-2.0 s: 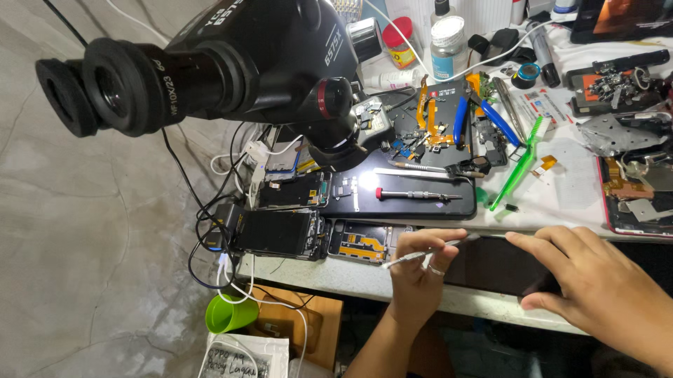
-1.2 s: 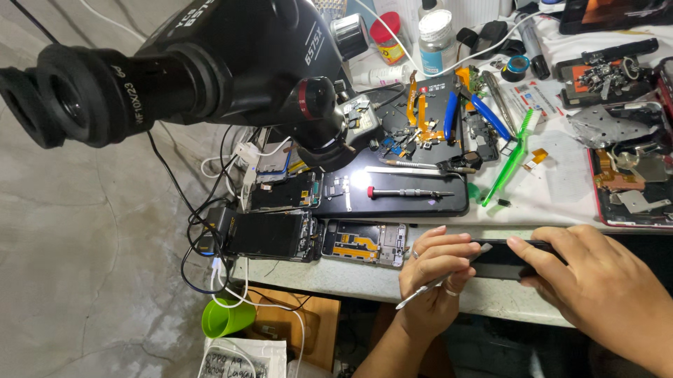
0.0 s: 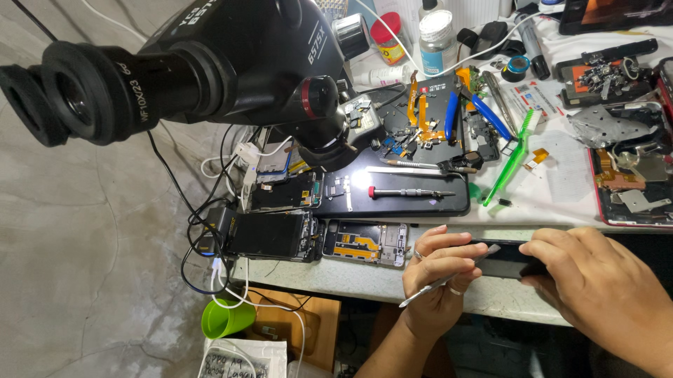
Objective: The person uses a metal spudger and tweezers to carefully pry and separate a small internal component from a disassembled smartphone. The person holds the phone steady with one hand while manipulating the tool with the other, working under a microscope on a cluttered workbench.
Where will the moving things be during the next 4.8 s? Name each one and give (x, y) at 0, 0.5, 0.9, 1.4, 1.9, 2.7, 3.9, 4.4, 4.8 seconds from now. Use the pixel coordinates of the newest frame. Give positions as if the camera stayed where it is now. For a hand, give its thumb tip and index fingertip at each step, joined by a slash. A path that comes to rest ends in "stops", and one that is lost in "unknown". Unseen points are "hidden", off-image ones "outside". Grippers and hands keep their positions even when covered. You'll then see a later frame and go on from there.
black smartphone: (507, 260) (511, 241) (489, 260) stops
thin metal spudger: (447, 277) (423, 284) (365, 278) (419, 193) (427, 184) (411, 188) stops
metal craft knife with ridged handle: (414, 164) (414, 164) (414, 164) (414, 164) (414, 164) hidden hidden (513, 151) (439, 137)
left hand: (482, 270)/(469, 262) (456, 271)/(442, 265) (396, 254)/(392, 249) (411, 188)/(415, 181) (412, 188)/(421, 177) (463, 133)/(468, 128) (461, 160)/(458, 158) (484, 158)/(499, 145) (435, 145)/(424, 125)
right hand: (529, 284)/(532, 244) (545, 274)/(557, 236) (526, 285)/(523, 246) stops

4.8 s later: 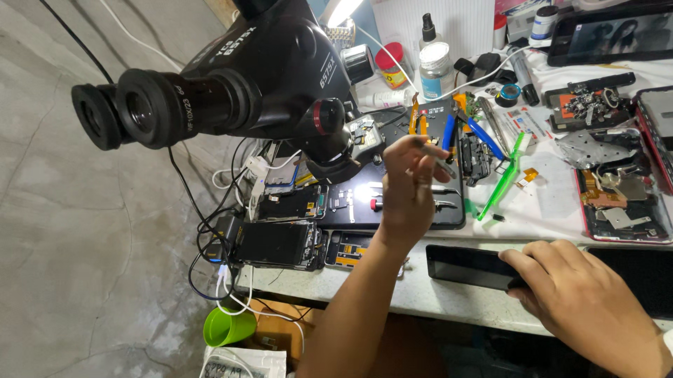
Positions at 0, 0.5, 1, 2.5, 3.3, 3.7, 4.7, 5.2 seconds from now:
black smartphone: (484, 268) (491, 260) (490, 256) (498, 260) (501, 260) (502, 261) (503, 260) (493, 252)
metal craft knife with ridged handle: (433, 151) (381, 257) (418, 303) (450, 292) (452, 292) (452, 298) (447, 261) (401, 274)
left hand: (431, 160)/(422, 142) (369, 257)/(369, 245) (442, 301)/(436, 293) (477, 277)/(470, 279) (478, 273)/(472, 273) (478, 275)/(470, 277) (480, 266)/(467, 267) (439, 248)/(432, 245)
right hand: (517, 296)/(512, 251) (520, 293)/(518, 243) (519, 291)/(517, 236) (520, 285)/(517, 239) (519, 283)/(516, 239) (519, 282)/(519, 239) (520, 280)/(520, 242) (523, 284)/(526, 231)

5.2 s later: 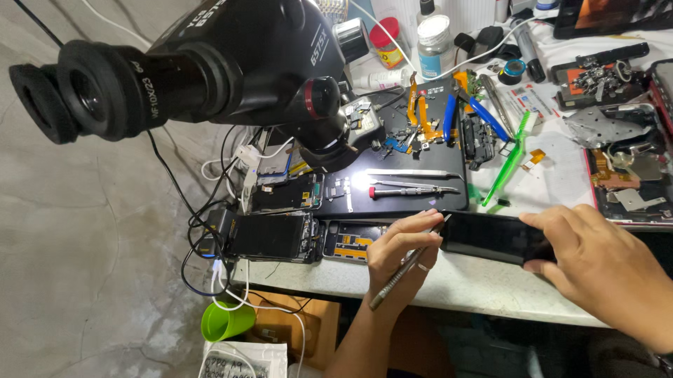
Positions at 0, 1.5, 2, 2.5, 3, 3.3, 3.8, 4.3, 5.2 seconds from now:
metal craft knife with ridged handle: (405, 267) (437, 272) (434, 275) (429, 232) (440, 255) (437, 213) (439, 205) (441, 219) (461, 305)
left hand: (442, 236)/(435, 233) (471, 239)/(467, 241) (471, 242)/(463, 247) (471, 236)/(460, 225) (468, 244)/(470, 238) (473, 231)/(457, 210) (478, 232)/(455, 199) (477, 238)/(455, 211) (480, 260)/(468, 268)
right hand: (528, 270)/(532, 215) (526, 266)/(525, 218) (526, 266)/(518, 221) (528, 265)/(519, 221) (528, 267)/(518, 220) (525, 267)/(513, 221) (529, 268)/(506, 229) (531, 270)/(503, 236) (530, 269)/(503, 234)

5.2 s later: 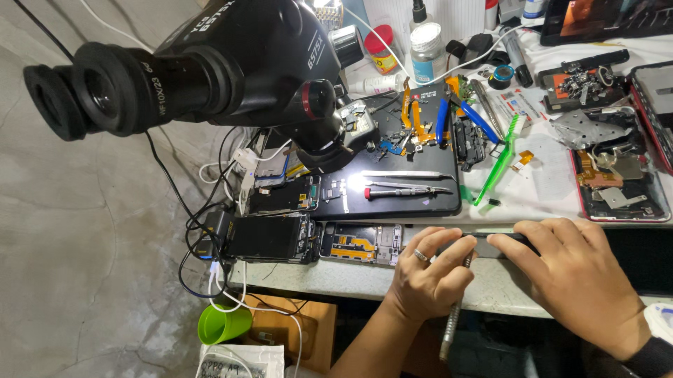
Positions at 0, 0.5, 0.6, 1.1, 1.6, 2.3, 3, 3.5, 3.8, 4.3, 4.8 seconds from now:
metal craft knife with ridged handle: (456, 302) (443, 226) (443, 215) (448, 272) (458, 223) (455, 235) (464, 207) (457, 197) (461, 258) (467, 196) (456, 219)
left hand: (475, 258)/(463, 266) (471, 238)/(459, 226) (471, 235)/(457, 217) (462, 256)/(465, 247) (474, 238)/(474, 231) (478, 236)/(470, 225) (478, 230)/(474, 213) (477, 230)/(469, 204) (465, 245)/(474, 240) (478, 231)/(477, 206) (479, 241)/(469, 222)

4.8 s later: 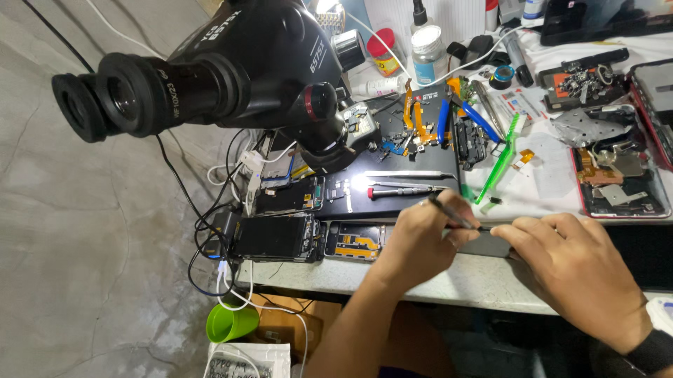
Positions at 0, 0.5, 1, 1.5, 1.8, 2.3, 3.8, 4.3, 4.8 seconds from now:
black smartphone: (490, 243) (487, 245) (490, 246) (500, 246) (510, 241) (516, 245) (488, 249) (492, 248) (498, 247)
thin metal spudger: (409, 184) (409, 184) (409, 184) (409, 184) (409, 184) (409, 184) (391, 168) (392, 161) (397, 164)
metal craft knife with ridged handle: (453, 214) (452, 232) (439, 211) (439, 241) (437, 241) (439, 246) (447, 264) stops
flat silver tweezers: (409, 173) (409, 173) (409, 173) (409, 173) (409, 173) (409, 173) (382, 166) stops
red-capped precision screwdriver: (407, 191) (407, 191) (407, 191) (407, 191) (407, 191) (407, 191) (407, 191) (401, 172) (398, 189)
left hand: (476, 235)/(466, 216) (468, 235)/(460, 230) (464, 226)/(457, 221) (464, 237)/(459, 234) (465, 237)/(461, 234) (469, 242)/(459, 235) (473, 253)/(461, 248) stops
right hand: (519, 261)/(500, 226) (534, 269)/(495, 233) (518, 265)/(502, 233) (515, 263)/(511, 223) (521, 267)/(520, 230) (530, 239)/(526, 209) (401, 177)/(411, 168) (411, 171)/(400, 176) (423, 193)/(406, 189)

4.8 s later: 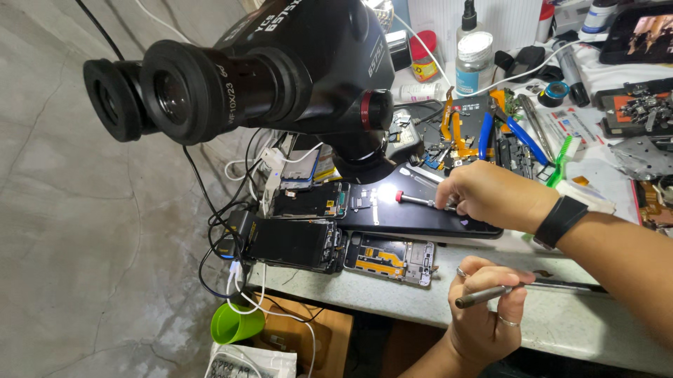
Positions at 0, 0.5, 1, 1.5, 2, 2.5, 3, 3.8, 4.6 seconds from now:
black smartphone: (552, 283) (553, 283) (549, 284) (549, 283) (548, 284) (544, 282) (567, 282) (566, 282) (563, 275)
thin metal spudger: (431, 176) (437, 176) (431, 172) (429, 170) (475, 153) (525, 135) (580, 116) (633, 116) outside
metal craft knife with ridged handle: (490, 294) (489, 294) (491, 293) (489, 293) (488, 294) (487, 293) (489, 291) (488, 288) (477, 269)
flat silver tweezers: (425, 181) (433, 178) (427, 175) (424, 172) (445, 185) stops
red-capped precision screwdriver: (431, 204) (435, 202) (438, 207) (438, 207) (438, 207) (439, 203) (546, 158) (583, 184) (583, 184)
left hand: (521, 285)/(510, 278) (522, 285)/(510, 278) (523, 284)/(514, 277) (522, 285)/(510, 277) (521, 285)/(510, 279) (520, 284)/(509, 278) (521, 281)/(510, 274) (520, 279)/(511, 275) (513, 268)/(506, 260)
right hand: (457, 210)/(438, 205) (461, 210)/(436, 203) (463, 195)/(420, 184) (460, 208)/(415, 176) (463, 195)/(429, 168) (461, 203)/(431, 180) (589, 163)/(554, 122) (615, 180)/(629, 132) (640, 249)/(636, 233)

